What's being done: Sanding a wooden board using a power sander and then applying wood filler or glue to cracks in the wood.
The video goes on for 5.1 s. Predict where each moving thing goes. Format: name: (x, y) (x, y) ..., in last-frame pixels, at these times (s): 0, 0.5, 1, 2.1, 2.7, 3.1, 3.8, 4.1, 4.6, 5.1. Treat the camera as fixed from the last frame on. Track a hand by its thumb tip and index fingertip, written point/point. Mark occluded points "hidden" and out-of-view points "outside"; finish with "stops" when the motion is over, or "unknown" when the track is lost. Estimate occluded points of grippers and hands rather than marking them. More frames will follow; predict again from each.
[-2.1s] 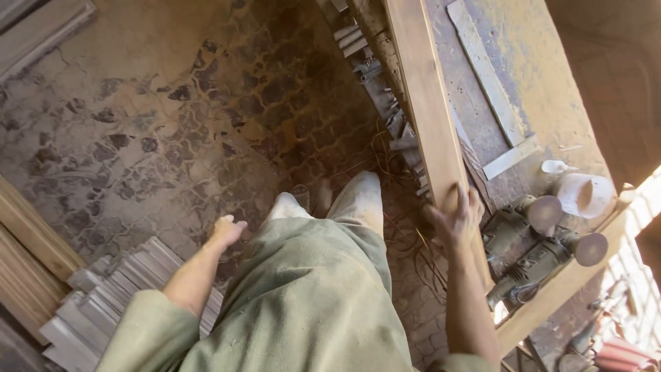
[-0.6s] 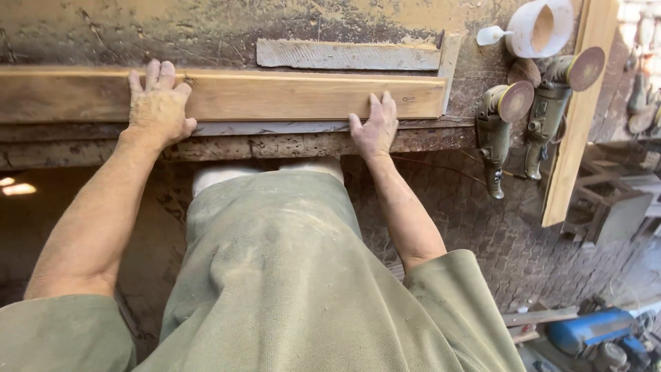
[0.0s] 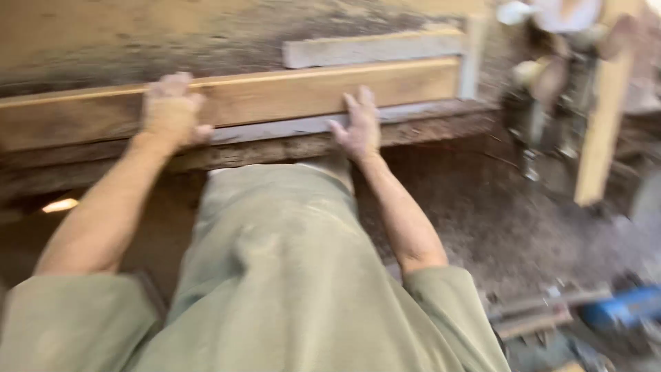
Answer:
long wooden board: (222, 101) (226, 99) hidden (258, 105) stops
small white glue bottle: (512, 12) (512, 12) (512, 12) (521, 122) (417, 161) (331, 200) (237, 189) (235, 167) (208, 163) (213, 170)
white tub of sawdust: (566, 10) (566, 10) (566, 10) (566, 10) (566, 2) outside outside outside outside outside
left hand: (205, 123)/(194, 95) (144, 83)/(129, 89) unknown
right hand: (333, 120)/(350, 93) (332, 141)/(338, 120) (497, 131)/(506, 122) (547, 126)/(557, 120) (542, 23)/(543, 24) (389, 22)/(394, 21) outside outside (314, 20)/(310, 28) (229, 137)/(221, 83)

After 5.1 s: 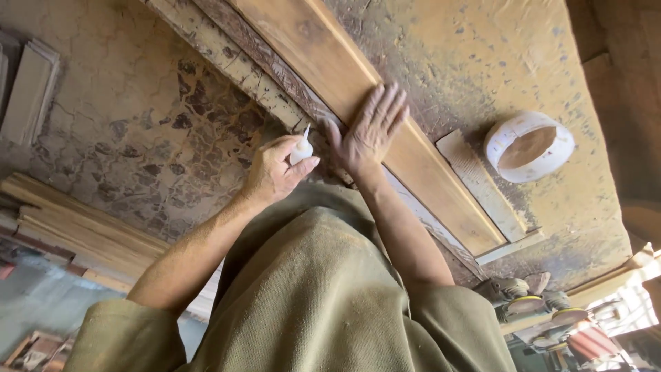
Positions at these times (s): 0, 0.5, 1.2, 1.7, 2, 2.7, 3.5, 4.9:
small white glue bottle: (301, 151) (311, 121) (347, 101) (346, 98) (349, 108) (346, 110) (339, 108) (316, 176)
left hand: (320, 157)/(309, 145) (320, 132)/(312, 118) (342, 110)/(335, 106) (344, 107)/(337, 104) (347, 118)/(339, 111) (345, 118)/(338, 114) (341, 114)/(334, 116) (318, 200)/(329, 174)
right hand: (327, 117)/(379, 85) (333, 139)/(373, 98) (383, 174)/(408, 144) (383, 173)/(409, 145) (384, 172)/(409, 144) (384, 172)/(410, 144) (460, 173)/(479, 159) (337, 203)/(345, 187)

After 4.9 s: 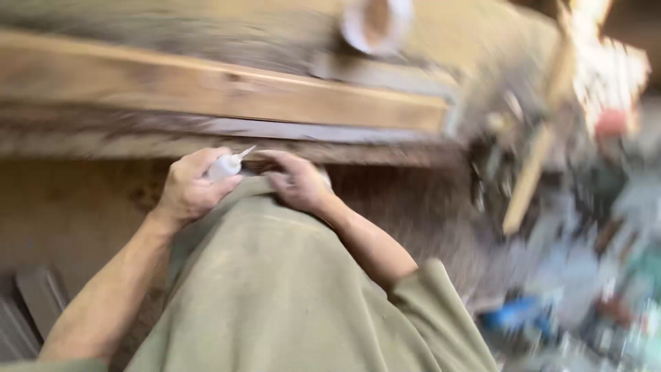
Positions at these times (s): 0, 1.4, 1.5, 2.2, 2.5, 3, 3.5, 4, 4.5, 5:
small white glue bottle: (225, 165) (300, 165) (272, 159) (147, 113) (124, 94) (120, 89) (117, 86) (126, 86) (199, 112) (210, 112)
round sandpaper disc: hidden (462, 105) (423, 110) (285, 104) (217, 89) (220, 90) (279, 87) (264, 78) (277, 85) (298, 110)
left hand: (244, 181)/(234, 156) (312, 160)/(304, 164) (287, 154)/(278, 158) (173, 106)/(157, 100) (150, 91)/(137, 84) (145, 83)/(131, 81) (145, 80)/(125, 81) (150, 77)/(129, 80) (200, 107)/(191, 104) (216, 110)/(206, 114)
right hand: (268, 174)/(261, 158) (464, 104)/(460, 90) (421, 111)/(418, 96) (269, 108)/(262, 97) (216, 105)/(198, 85) (216, 102)/(198, 83) (256, 82)/(250, 74) (236, 70)/(233, 65) (259, 82)/(250, 78) (284, 109)/(273, 107)

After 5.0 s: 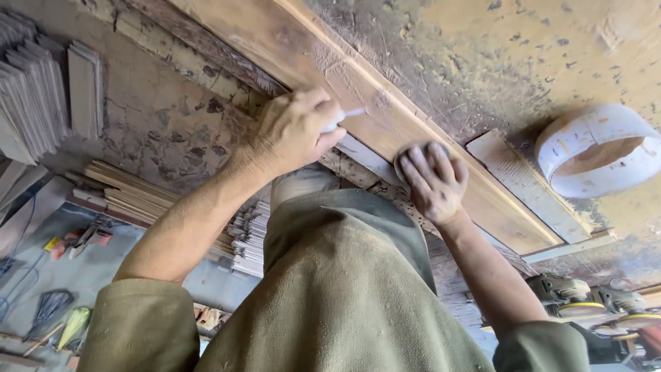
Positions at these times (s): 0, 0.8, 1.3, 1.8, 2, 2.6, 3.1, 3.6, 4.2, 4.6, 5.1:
small white glue bottle: (332, 120) (348, 109) (350, 108) (349, 107) (355, 116) (353, 119) (346, 114) (246, 124) (170, 45) (181, 54) (177, 52)
round sandpaper disc: (418, 163) (416, 166) (416, 167) (418, 165) (418, 166) (416, 166) (416, 167) (283, 66) (356, 121) stops
left hand: (339, 123)/(325, 120) (348, 119)/(339, 117) (349, 115)/(342, 106) (347, 117)/(339, 111) (357, 126)/(346, 119) (354, 129)/(343, 125) (351, 124)/(339, 119) (267, 126)/(248, 122) (183, 46)/(171, 54) (188, 62)/(181, 64) (184, 61)/(179, 61)
right hand: (407, 173)/(398, 157) (408, 183)/(398, 165) (408, 169)/(402, 160) (406, 168)/(402, 161) (411, 181)/(399, 165) (410, 184)/(399, 165) (407, 183)/(399, 165) (276, 95)/(266, 73) (353, 137)/(346, 113) (353, 136)/(345, 106) (353, 134)/(345, 105)

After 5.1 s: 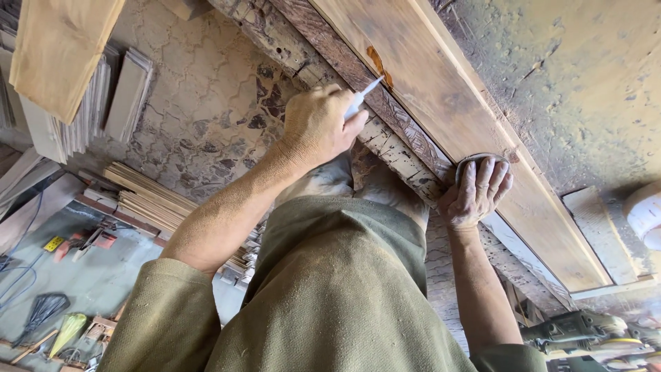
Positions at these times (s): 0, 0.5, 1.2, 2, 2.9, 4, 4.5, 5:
small white glue bottle: (352, 104) (333, 63) (390, 167) (401, 80) (357, 110) outside outside outside
round sandpaper disc: (480, 172) (481, 171) (487, 193) (487, 193) (487, 193) (414, 121) (417, 119) (399, 86)
left hand: (360, 113)/(348, 111) (339, 66)/(328, 71) (399, 171)/(385, 172) (410, 87)/(402, 83) (374, 117)/(366, 109) outside outside outside
right hand: (463, 180)/(468, 156) (463, 176)/(469, 160) (476, 204)/(513, 198) outside (429, 124)/(433, 108) (400, 120)/(405, 102) (400, 119)/(401, 105) (372, 86)/(374, 66)

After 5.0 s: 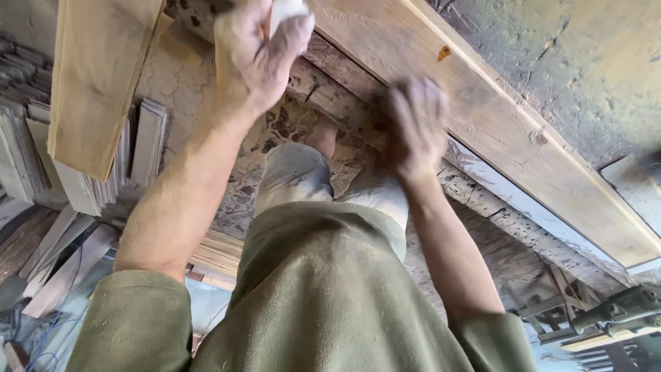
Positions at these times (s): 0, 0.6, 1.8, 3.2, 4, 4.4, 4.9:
long wooden board: (508, 139) (508, 139) (508, 139) (508, 139) (508, 139) (510, 126) (499, 149)
small white glue bottle: (288, 14) (327, 95) (362, 118) (354, 103) (299, 126) (306, 175) (339, 182)
round sandpaper disc: (415, 99) (495, 123) (504, 120) (505, 117) (547, 79) (575, 52) (575, 52)
left hand: (299, 25)/(304, 22) (341, 104)/(326, 98) (369, 125)/(359, 123) (360, 107)/(348, 115) (317, 135)/(305, 137) (323, 178)/(312, 183) (359, 185)/(346, 185)
right hand: (387, 101)/(385, 83) (474, 119)/(476, 106) (484, 122)/(488, 105) (486, 122)/(489, 105) (517, 85)/(540, 52) (512, 150)/(553, 124) (491, 176)/(514, 147)

